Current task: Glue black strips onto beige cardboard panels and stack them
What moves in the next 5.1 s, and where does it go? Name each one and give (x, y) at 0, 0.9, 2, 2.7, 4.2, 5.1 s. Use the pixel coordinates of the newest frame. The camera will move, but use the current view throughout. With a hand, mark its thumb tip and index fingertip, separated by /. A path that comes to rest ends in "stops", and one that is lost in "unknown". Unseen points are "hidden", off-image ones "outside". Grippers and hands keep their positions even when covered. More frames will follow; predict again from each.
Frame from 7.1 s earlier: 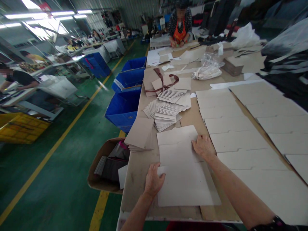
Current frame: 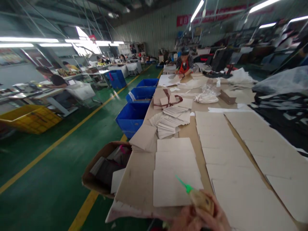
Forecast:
glue bottle with green nozzle: (200, 200) (210, 198) (209, 194) (209, 188) (178, 189) (177, 167)
left hand: (200, 230)/(197, 212) (179, 206)/(181, 192) (178, 206)/(182, 194) (179, 206)/(182, 195) (181, 209)/(182, 201) (161, 176)/(164, 170)
right hand: (203, 205)/(205, 192) (208, 202)/(210, 193) (208, 197)/(207, 190) (208, 190)/(208, 185) (178, 191)/(176, 186) (175, 170)/(177, 164)

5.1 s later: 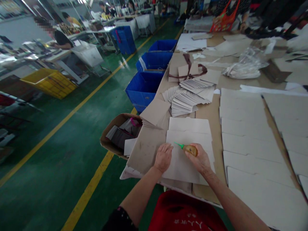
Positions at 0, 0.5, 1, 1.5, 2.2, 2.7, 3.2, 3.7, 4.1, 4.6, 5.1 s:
glue bottle with green nozzle: (190, 150) (185, 147) (186, 148) (206, 146) (217, 155) (218, 154) (220, 153) (223, 142) (214, 134) (216, 134) hidden
left hand: (171, 154)/(175, 149) (168, 148)/(171, 145) (168, 148)/(171, 145) (167, 148)/(171, 142) stops
right hand: (187, 152)/(190, 146) (185, 148)/(185, 144) (185, 149)/(185, 145) (203, 147)/(208, 144) (213, 155)/(217, 152) (215, 154)/(217, 151) (217, 153)/(220, 150) (219, 143)/(223, 141) (211, 135)/(214, 132) (213, 134)/(216, 132) unknown

